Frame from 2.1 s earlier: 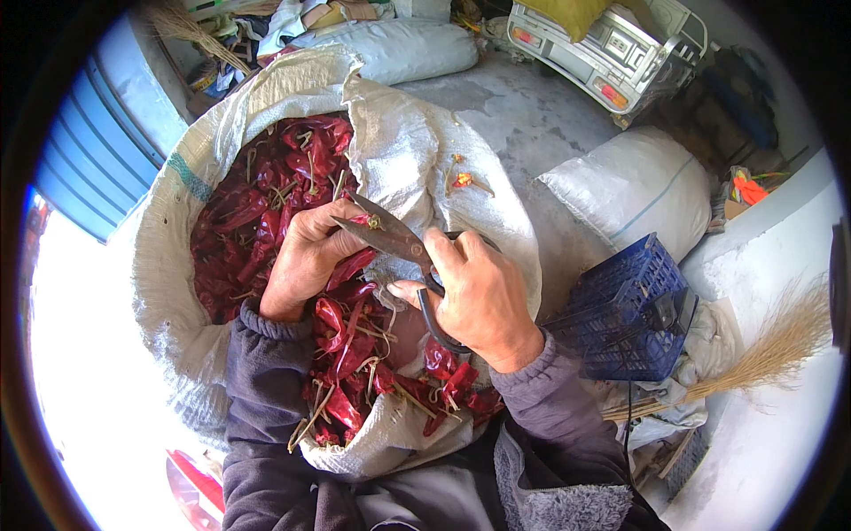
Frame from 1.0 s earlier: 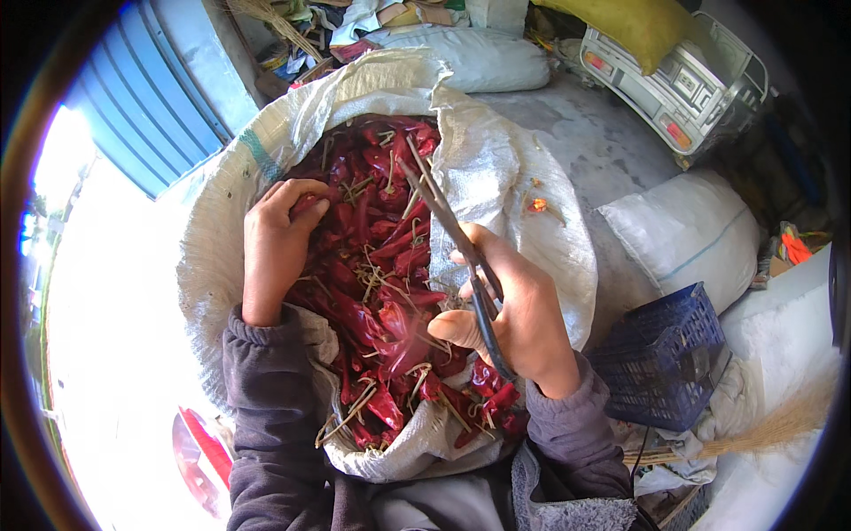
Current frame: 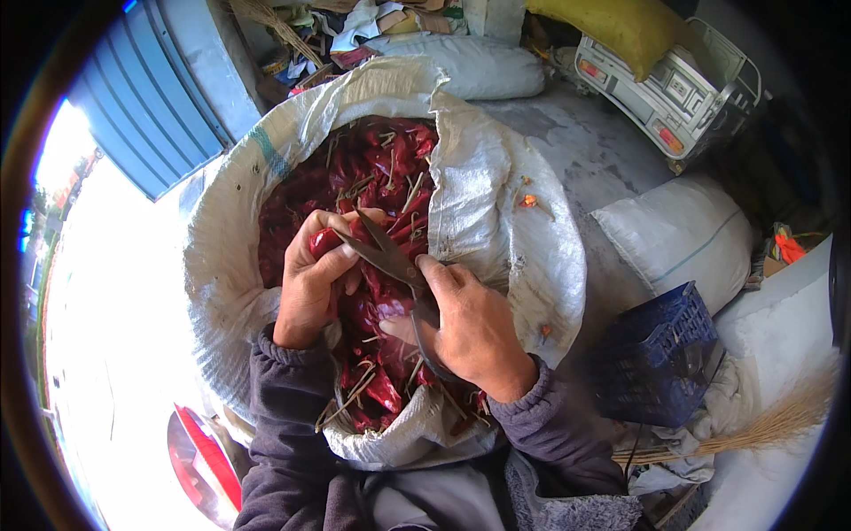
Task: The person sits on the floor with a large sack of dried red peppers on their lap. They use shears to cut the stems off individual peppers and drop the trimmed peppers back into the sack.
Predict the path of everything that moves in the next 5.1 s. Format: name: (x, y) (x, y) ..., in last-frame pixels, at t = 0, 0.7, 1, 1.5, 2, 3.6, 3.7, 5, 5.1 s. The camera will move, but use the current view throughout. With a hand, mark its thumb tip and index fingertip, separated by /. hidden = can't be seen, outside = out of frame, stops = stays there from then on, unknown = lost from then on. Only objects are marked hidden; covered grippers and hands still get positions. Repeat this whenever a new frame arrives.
black-handled metal shears: (411, 275) (438, 293) (434, 305) (395, 296) (595, 167) (415, 282) (414, 281) (482, 207) (479, 207)
small dried red pepper: (326, 242) (367, 257) (359, 263) (327, 264) (332, 280) (325, 246) (324, 245) hidden hidden
dried red pepper with green stem: hidden hidden (385, 236) (353, 231) (353, 257) (342, 216) (341, 214) hidden hidden
left hand: (352, 246)/(346, 234) (399, 254)/(383, 225) (399, 251)/(393, 241) (360, 241)/(363, 239) (365, 268)/(369, 265) (375, 229)/(373, 231) (372, 226)/(371, 230) (204, 385)/(195, 390) (174, 371)/(166, 361)
right hand: (390, 326)/(425, 258) (412, 323)/(444, 299) (417, 344)/(415, 310) (419, 326)/(372, 317) (658, 178)/(556, 143) (428, 302)/(394, 310) (428, 297)/(391, 308) (542, 209)/(463, 185) (544, 206)/(459, 185)

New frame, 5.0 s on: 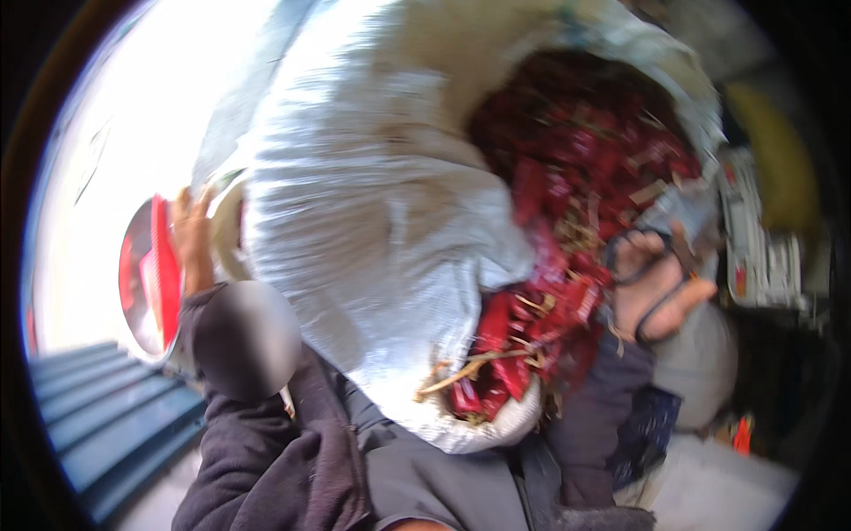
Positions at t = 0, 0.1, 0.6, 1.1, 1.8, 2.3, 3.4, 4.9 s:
black-handled metal shears: (675, 252) (670, 248) (679, 250) (700, 281) (654, 214) (659, 218) (632, 251) (669, 257)
small dried red pepper: hidden hidden hidden hidden hidden (576, 153) (638, 175) (663, 177)
left hand: (206, 192)/(190, 190) (184, 162)/(180, 143) (507, 179)/(515, 139) (598, 114)/(616, 92) (553, 131)/(553, 107) (569, 165)/(584, 139) (646, 176)/(642, 165) (660, 164)/(667, 171)
right hand: (713, 301)/(677, 222) (712, 298)/(669, 214) (695, 277)/(662, 211) (695, 283)/(689, 228) (660, 211)/(620, 183) (671, 218)/(620, 187) (605, 255)/(618, 271) (609, 287)/(685, 243)

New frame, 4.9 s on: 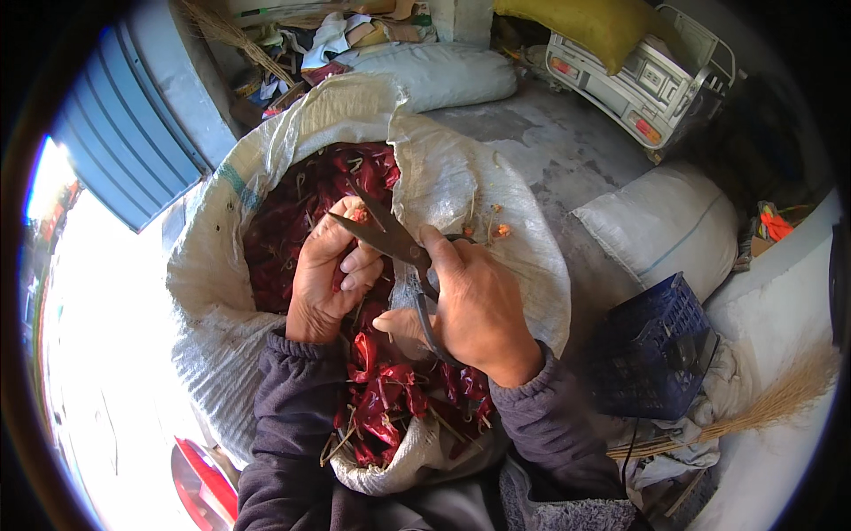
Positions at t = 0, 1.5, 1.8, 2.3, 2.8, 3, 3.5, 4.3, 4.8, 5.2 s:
black-handled metal shears: (416, 255) (429, 255) (428, 281) (421, 273) (431, 294) (506, 264) (477, 268) (438, 280) (422, 295) (473, 291)
dark red dried pepper: hidden hidden hidden (327, 254) (380, 252) (362, 264) hidden hidden hidden hidden
dried red pepper with long pale stem: hidden hidden hidden hidden hidden hidden hidden (345, 231) (350, 272) (376, 267)
left hand: (340, 216)/(359, 206) (283, 229)/(278, 217) (283, 237)/(282, 214) (345, 249)/(331, 234) (391, 271)/(384, 247) (375, 271)/(370, 265) (301, 208)/(294, 205) (361, 238)/(354, 226) (364, 271)/(373, 251) (385, 276)/(378, 257)
right hand: (379, 326)/(429, 225) (422, 277)/(405, 257) (396, 346)/(414, 262) (390, 330)/(435, 257) (402, 329)/(419, 303) (539, 273)/(457, 261) (474, 330)/(433, 260) (394, 346)/(440, 275) (392, 345)/(426, 290) (481, 317)/(450, 294)

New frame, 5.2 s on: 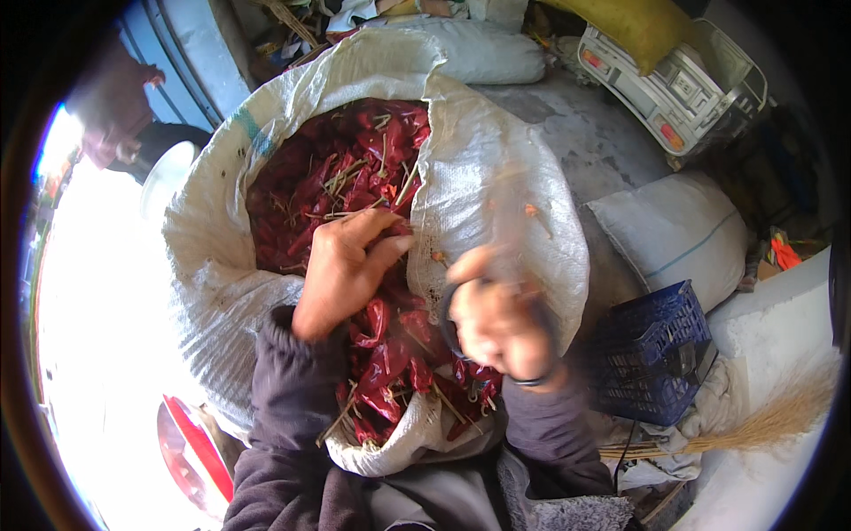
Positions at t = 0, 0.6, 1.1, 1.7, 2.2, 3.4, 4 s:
black-handled metal shears: (503, 265) (445, 250) (438, 246) (470, 246) (465, 251) (456, 255) (452, 255)
dried red pepper with long pale stem: (394, 230) (348, 215) (369, 213) (411, 196) (422, 209) hidden hidden
left hand: (402, 240)/(396, 220) (356, 218)/(363, 199) (376, 227)/(376, 203) (412, 209)/(415, 197) (430, 223)/(430, 215) (347, 154)/(346, 147) (366, 183)/(368, 152)
right hand: (511, 293)/(474, 265) (408, 323)/(453, 228) (415, 304)/(458, 225) (443, 283)/(486, 247) (437, 277)/(478, 253) (427, 298)/(460, 253) (422, 310)/(462, 246)

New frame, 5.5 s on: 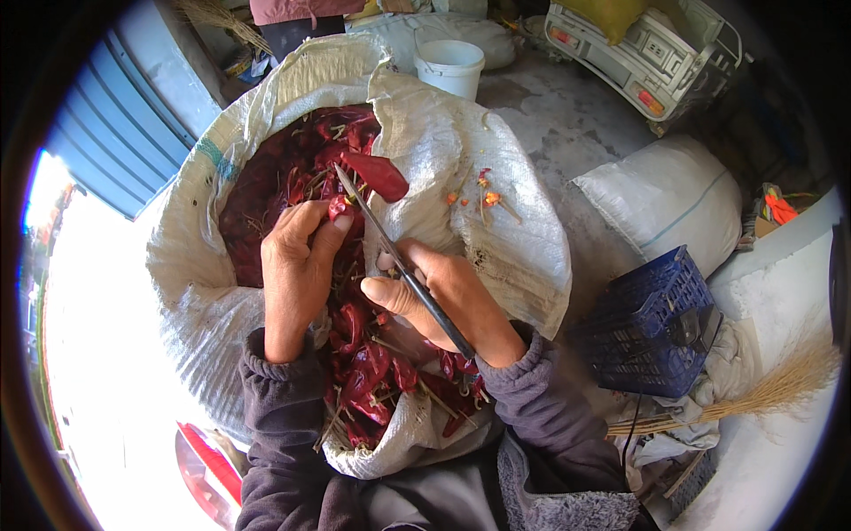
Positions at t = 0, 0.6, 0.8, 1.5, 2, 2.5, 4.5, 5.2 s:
black-handled metal shears: (402, 265) (382, 268) (419, 176) (388, 245) (379, 269) hidden (389, 252) (441, 201)
dried red pepper with yellow cap: (339, 208) (326, 226) (327, 238) hidden hidden hidden hidden hidden
broad dried red pepper: (376, 175) (356, 186) (434, 88) (474, 272) (455, 225) hidden hidden hidden
long dried red pepper: hidden hidden hidden hidden hidden hidden (330, 213) (339, 228)
left hand: (346, 225)/(337, 200) (335, 228)/(342, 228) (335, 239)/(345, 241) (390, 275)/(400, 267) (514, 274)/(509, 261) (443, 214)/(447, 191) (350, 217)/(347, 211) (344, 170)/(361, 168)
right hand: (367, 285)/(401, 274) (364, 293)/(374, 296) (427, 177)/(384, 211) (381, 310)/(404, 292) (421, 332)/(415, 282) (410, 316)/(385, 277) (399, 279)/(373, 286) (403, 287)/(446, 178)

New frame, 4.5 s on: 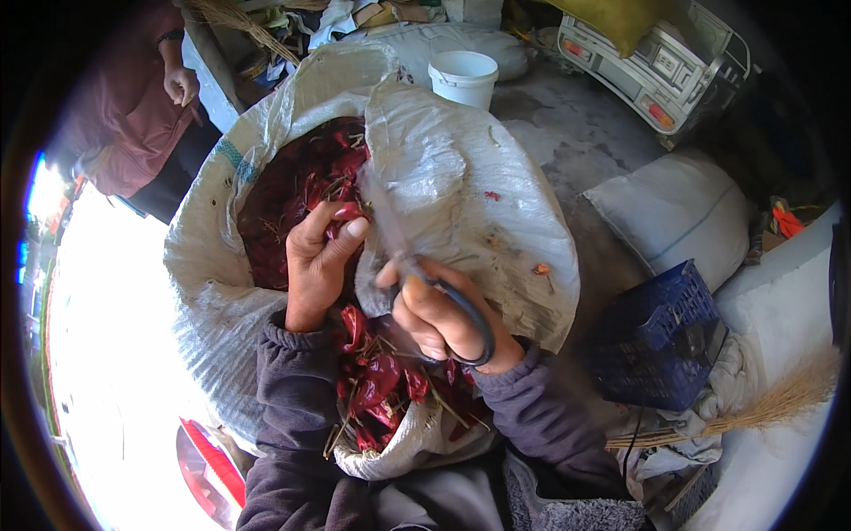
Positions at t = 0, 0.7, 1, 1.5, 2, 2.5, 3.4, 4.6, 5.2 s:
black-handled metal shears: (403, 259) (454, 211) (453, 212) (449, 215) (442, 209) (458, 220) (441, 221) (503, 219) (512, 189)
long dried red pepper: (344, 219) (354, 234) (371, 227) (371, 230) (370, 225) (373, 224) (369, 228) hidden hidden
left hand: (364, 224)/(361, 217) (360, 178)/(376, 177) (387, 183)/(401, 176) (388, 187)/(398, 188) (386, 179)/(400, 180) (382, 178)/(393, 179) (384, 186)/(397, 186) (338, 152)/(340, 147) (427, 235)/(414, 225)
right hand: (412, 285)/(385, 291) (415, 293)/(458, 189) (426, 284)/(461, 195) (425, 280)/(460, 195) (425, 245)/(456, 204) (434, 282)/(458, 198) (431, 259)/(453, 206) (489, 258)/(462, 223) (481, 222)/(461, 210)

